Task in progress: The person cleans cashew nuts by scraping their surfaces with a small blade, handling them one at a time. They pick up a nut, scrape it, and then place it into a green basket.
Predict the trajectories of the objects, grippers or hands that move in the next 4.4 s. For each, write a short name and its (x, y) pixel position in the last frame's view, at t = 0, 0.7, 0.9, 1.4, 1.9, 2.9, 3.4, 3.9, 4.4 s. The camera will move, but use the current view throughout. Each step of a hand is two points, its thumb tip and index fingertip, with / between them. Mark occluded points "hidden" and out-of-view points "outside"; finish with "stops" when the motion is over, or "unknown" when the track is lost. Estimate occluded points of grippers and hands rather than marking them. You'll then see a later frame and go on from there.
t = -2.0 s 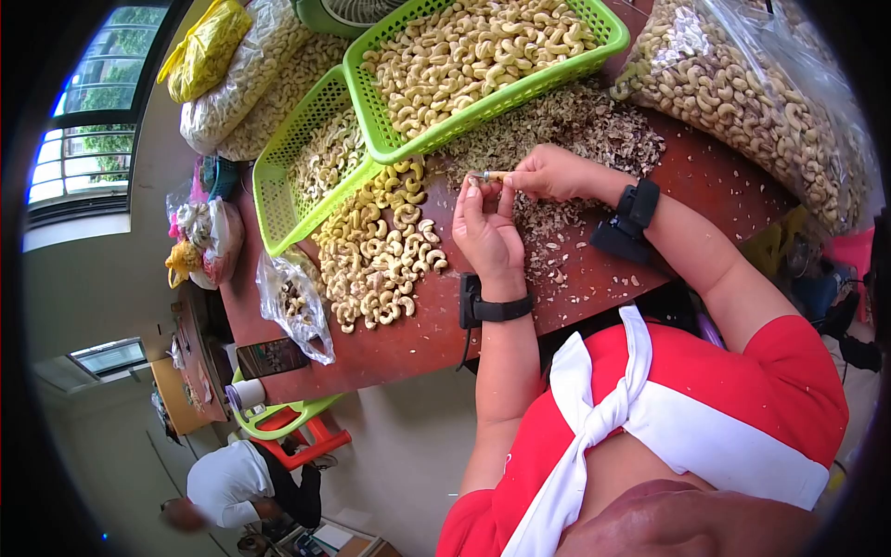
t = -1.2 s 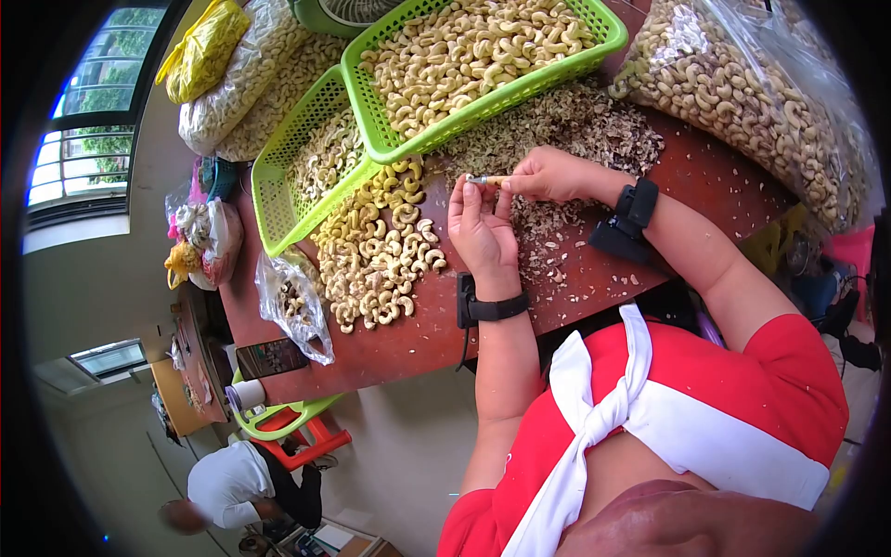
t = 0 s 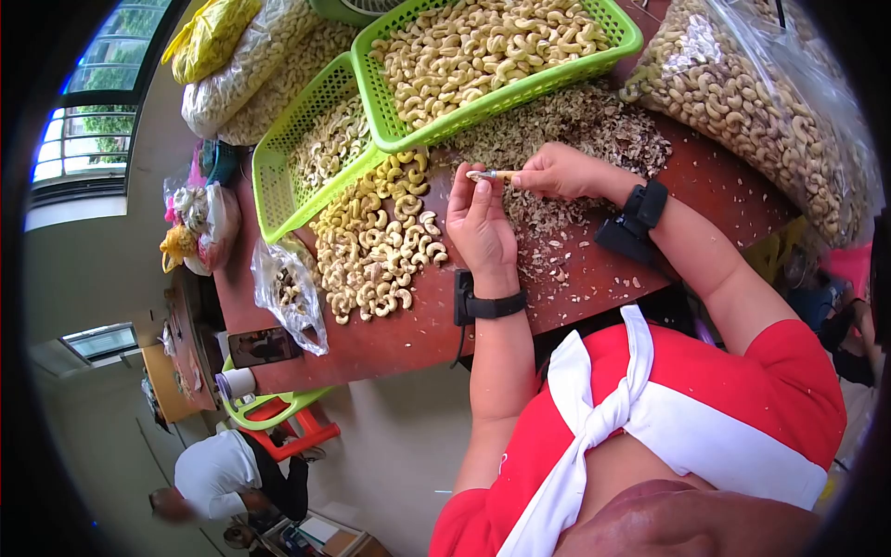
left hand: (481, 183)/(466, 168) (472, 184)/(468, 164) stops

